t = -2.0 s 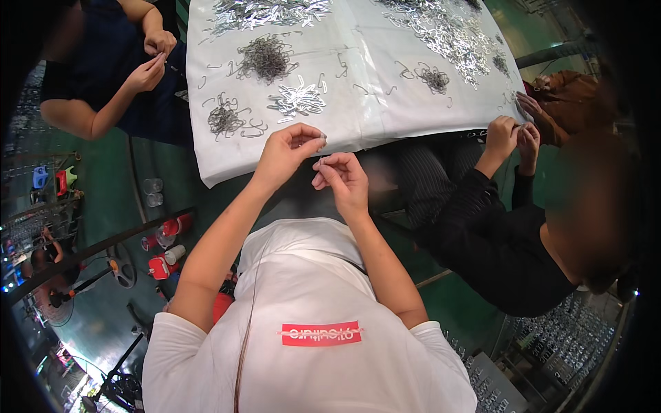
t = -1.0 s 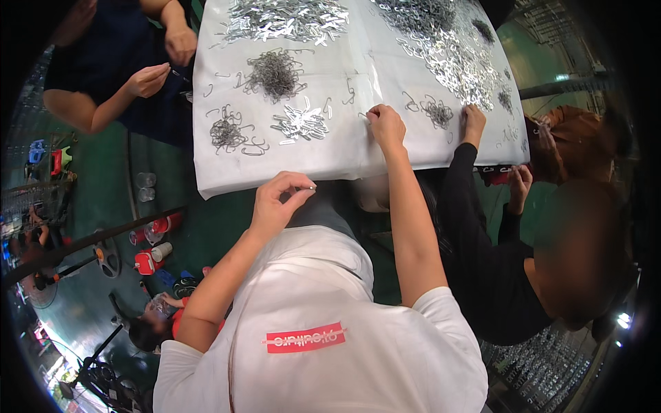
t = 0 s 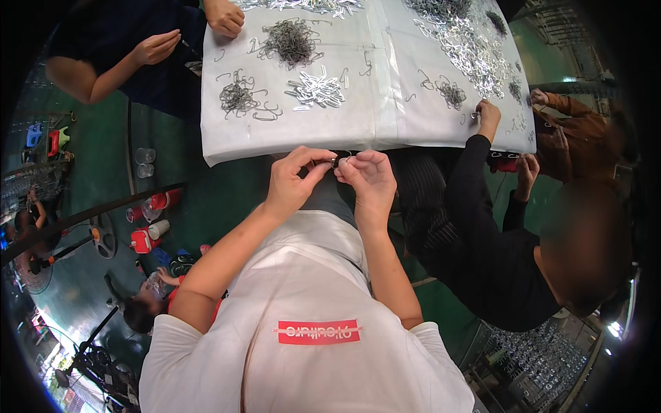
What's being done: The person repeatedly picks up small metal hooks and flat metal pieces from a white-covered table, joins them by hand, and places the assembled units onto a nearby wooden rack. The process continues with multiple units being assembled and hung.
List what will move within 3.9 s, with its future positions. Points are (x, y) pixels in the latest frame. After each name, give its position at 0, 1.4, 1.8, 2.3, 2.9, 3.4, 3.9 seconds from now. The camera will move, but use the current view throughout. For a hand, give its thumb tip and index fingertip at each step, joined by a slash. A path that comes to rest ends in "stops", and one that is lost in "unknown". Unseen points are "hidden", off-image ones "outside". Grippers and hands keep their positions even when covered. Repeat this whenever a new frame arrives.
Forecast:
chain of linked metal hooks and flat pieces: (335, 162) (334, 160) (337, 150) (334, 160) (339, 158) (345, 159) (352, 160)
small wire hook: (366, 58) (366, 58) (366, 58) (365, 57) (358, 130) (354, 154) hidden
left hand: (326, 165)/(330, 155) (339, 142)/(339, 138) (330, 153)/(331, 145) (328, 165)/(333, 155) (332, 163)/(335, 154) (337, 165)/(341, 154) (327, 87)/(329, 82)
right hand: (345, 163)/(357, 155) (339, 157)/(349, 155) (342, 159)/(352, 153) (363, 62)/(369, 64) (355, 139)/(353, 138) (352, 160)/(355, 158) (357, 168)/(363, 166)

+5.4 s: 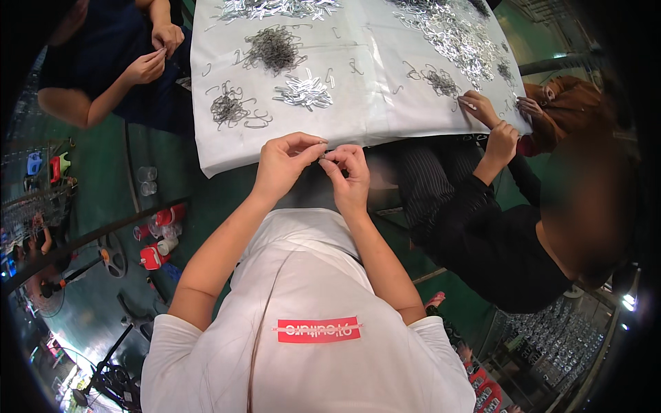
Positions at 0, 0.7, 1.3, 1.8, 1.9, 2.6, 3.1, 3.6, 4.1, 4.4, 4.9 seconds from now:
chain of linked metal hooks and flat pieces: (323, 155) (330, 161) (337, 165) (345, 163) (349, 159) (359, 151) (341, 160) (345, 153) (342, 144) (341, 154) (337, 160)
small wire hook: (352, 65) (354, 64) (348, 129) (353, 157) (356, 154) hidden hidden hidden hidden hidden hidden
small wire hook: hidden hidden (352, 60) (352, 60) (352, 60) (352, 60) (352, 60) (352, 60) (352, 60) (355, 67) (341, 107)
flat silver metal piece: hidden hidden hidden hidden hidden hidden (338, 85) (346, 134) hidden hidden hidden
left hand: (322, 149)/(323, 143) (329, 167)/(329, 158) (333, 171)/(337, 162) (338, 166)/(344, 156) (341, 165)/(347, 151) (334, 86)/(329, 82) (337, 85)/(334, 80) (344, 135)/(344, 132) (337, 152)/(339, 144) (337, 160)/(339, 152) (334, 164)/(335, 156)
right hand: (322, 162)/(326, 158) (356, 69)/(362, 70) (351, 136)/(349, 134) (352, 161)/(354, 160) (354, 160)/(357, 158) (358, 159)/(362, 157) (350, 163)/(353, 160) (346, 157)/(350, 154) (355, 146)/(358, 140) (356, 70)/(359, 74) (343, 111)/(344, 111)

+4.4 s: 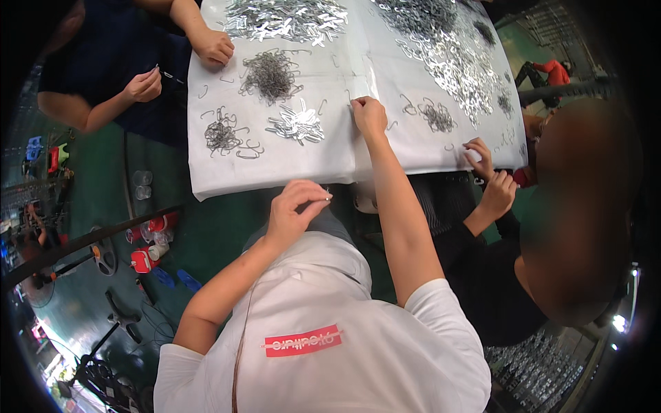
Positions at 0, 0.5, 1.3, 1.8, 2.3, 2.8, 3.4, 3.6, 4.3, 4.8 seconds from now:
small wire hook: (351, 101) (332, 148) (325, 214) hidden hidden hidden hidden hidden hidden hidden
small wire hook: (336, 60) (336, 60) (336, 60) (336, 60) (336, 60) (336, 60) (330, 63) (321, 85) (328, 201) hidden
flat silver metal piece: hidden hidden hidden (296, 112) (329, 164) hidden hidden hidden hidden hidden
left hand: (323, 204)/(326, 196) (320, 207)/(322, 200) (314, 212)/(320, 199) (296, 120)/(294, 114) (325, 170)/(326, 165) (319, 193)/(321, 186) (319, 204)/(319, 197) (316, 206)/(316, 198) (313, 208)/(320, 200) (300, 124)/(301, 120)
right hand: (352, 104)/(356, 107) (335, 149)/(336, 147) (325, 208)/(331, 206) (319, 214)/(326, 213) (323, 198)/(328, 196) (327, 196)/(334, 189) (331, 67)/(338, 67) (322, 88)/(326, 90) (328, 205)/(329, 202) (324, 206)/(328, 205)

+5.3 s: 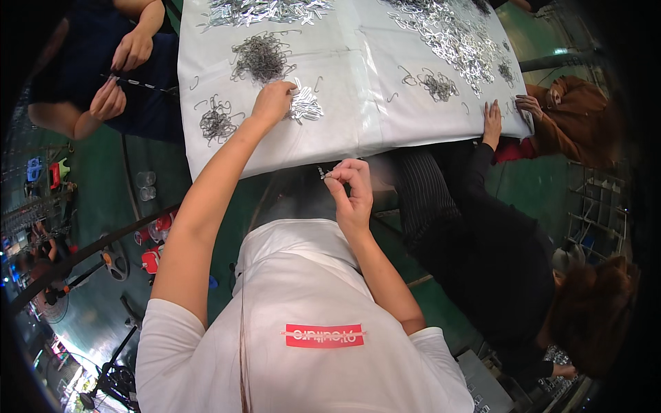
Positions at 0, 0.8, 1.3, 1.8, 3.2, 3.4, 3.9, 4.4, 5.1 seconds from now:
small wire hook: (318, 83) (318, 83) (319, 84) (325, 136) hidden hidden hidden hidden hidden
tangled bunch of wire hooks: (261, 58) (261, 58) (261, 58) (261, 58) (261, 58) (261, 58) (261, 58) (261, 58) (282, 50)
flat silver metal piece: hidden hidden hidden hidden (307, 101) (317, 125) (317, 155) hidden hidden
left hand: (290, 96)/(293, 88) (315, 169)/(320, 162) (314, 180)/(318, 171) (312, 182)/(315, 173) (307, 106)/(308, 100) (314, 130)/(315, 123) (311, 159)/(313, 153) (311, 180)/(311, 171) (326, 182)/(324, 174)
right hand: (327, 179)/(331, 177) (321, 177)/(325, 173) (321, 83)/(329, 84) (330, 126)/(328, 129) (331, 176)/(331, 172) (326, 172)/(325, 167) (317, 169)/(322, 162) (315, 112)/(321, 93) (296, 44)/(299, 36)

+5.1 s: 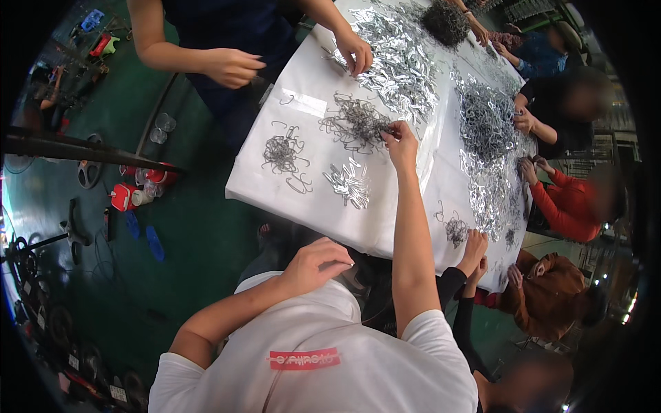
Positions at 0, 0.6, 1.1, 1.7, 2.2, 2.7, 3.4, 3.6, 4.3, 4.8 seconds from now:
tangled bunch of wire hooks: (370, 128) (409, 173) (411, 179) (420, 162) (421, 174) (421, 159) (406, 145) stops
small wire hook: hidden hidden hidden hidden hidden hidden hidden (377, 177) (345, 269) (357, 269)
right hand: (383, 132)/(389, 126) (421, 168)/(424, 168) (419, 178)/(423, 174) (425, 164)/(425, 164) (430, 174)/(429, 175) (435, 158)/(432, 158) (413, 165)/(416, 163) (379, 175)/(383, 176) (353, 268)/(353, 266) (352, 273)/(355, 273)

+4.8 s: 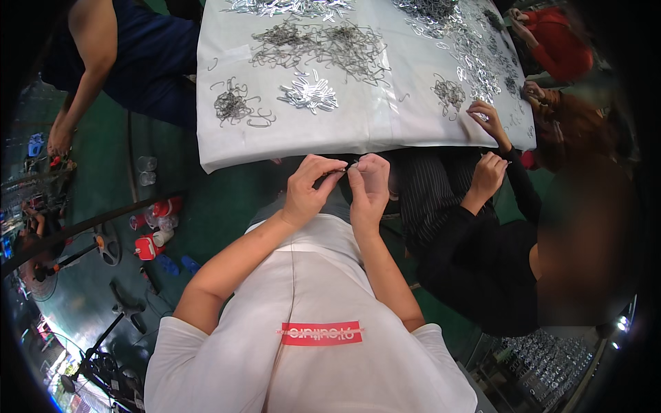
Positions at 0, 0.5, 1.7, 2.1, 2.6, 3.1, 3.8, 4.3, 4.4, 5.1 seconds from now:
chain of linked metal hooks and flat pieces: (344, 169) (352, 165) (343, 157) (345, 160) (340, 158) (343, 162) (341, 163) (336, 163) (335, 163) (329, 162)
small wire hook: hidden hidden hidden (369, 85) (347, 158) (349, 160) hidden hidden hidden hidden
left hand: (337, 176)/(341, 163) (327, 97)/(325, 93) (339, 162)/(338, 153) (342, 162)/(342, 156) (334, 162)/(336, 153) (334, 165)/(335, 147) (296, 95)/(298, 90) (291, 96)/(295, 92) (292, 95)/(294, 91) (299, 87)/(299, 79)
right hand: (349, 170)/(353, 169) (359, 173)/(364, 171) (368, 120)/(370, 118) (367, 90)/(371, 90) (352, 156)/(350, 154) (350, 163)/(351, 162) (348, 168)/(351, 166) (343, 167)/(346, 164) unknown

